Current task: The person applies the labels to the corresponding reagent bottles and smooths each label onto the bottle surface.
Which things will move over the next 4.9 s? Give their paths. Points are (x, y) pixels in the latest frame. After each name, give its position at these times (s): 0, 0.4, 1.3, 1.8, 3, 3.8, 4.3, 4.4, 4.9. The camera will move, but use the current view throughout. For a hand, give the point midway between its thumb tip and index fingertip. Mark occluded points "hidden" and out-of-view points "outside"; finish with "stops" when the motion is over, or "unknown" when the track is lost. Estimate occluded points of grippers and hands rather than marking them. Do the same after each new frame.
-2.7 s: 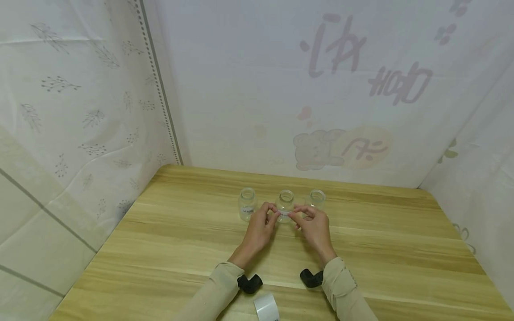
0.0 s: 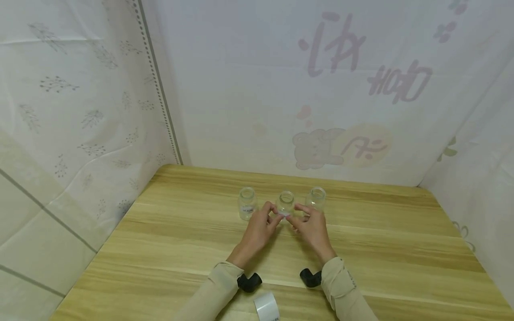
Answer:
white printed label: hidden hidden hidden (272, 320) (283, 271) (293, 255) (295, 252) stops
white label backing sheet: (267, 307) (267, 307) (267, 307) (267, 307) (283, 255) (298, 239) (298, 240) (297, 239) (297, 235)
left hand: (274, 217) (272, 217) (271, 216) (268, 236) (272, 253) (281, 246) (281, 245) (280, 245) (278, 248)
right hand: (285, 212) (286, 213) (287, 214) (287, 227) (288, 256) (299, 245) (299, 238) stops

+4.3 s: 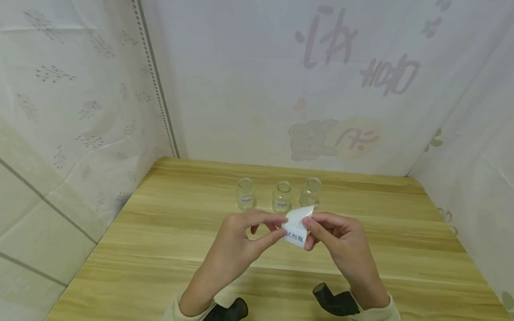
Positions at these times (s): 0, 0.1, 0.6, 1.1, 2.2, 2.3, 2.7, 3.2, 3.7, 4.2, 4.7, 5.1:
white printed label: (294, 237) (294, 237) (293, 235) (294, 235) (295, 236) (296, 238) (296, 248) (285, 227) (290, 223) (302, 208) (316, 197) (318, 199)
white label backing sheet: (297, 225) (297, 224) (297, 220) (296, 220) (297, 219) (297, 221) (297, 220) (274, 273) (274, 296) stops
left hand: (281, 229) (281, 230) (279, 232) (279, 236) (282, 243) (281, 245) (280, 251) (270, 231) (277, 224) (287, 206) (305, 196) (309, 200)
right hand: (298, 224) (298, 223) (297, 223) (297, 222) (298, 219) (298, 219) (298, 218) (269, 268) (295, 228) (307, 214) (319, 200) (320, 201)

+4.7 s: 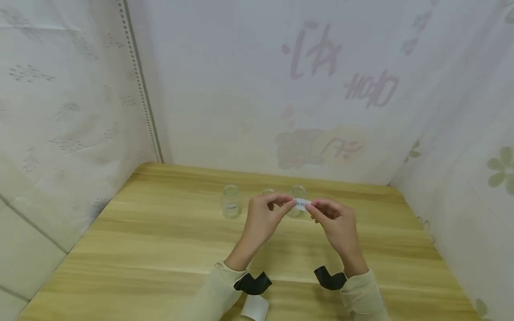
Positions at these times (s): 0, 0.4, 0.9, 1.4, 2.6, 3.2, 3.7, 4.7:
white printed label: (301, 204) (304, 207) (301, 215) stops
left hand: (290, 203) (295, 207) (290, 212) stops
right hand: (303, 208) (305, 208) (300, 217) stops

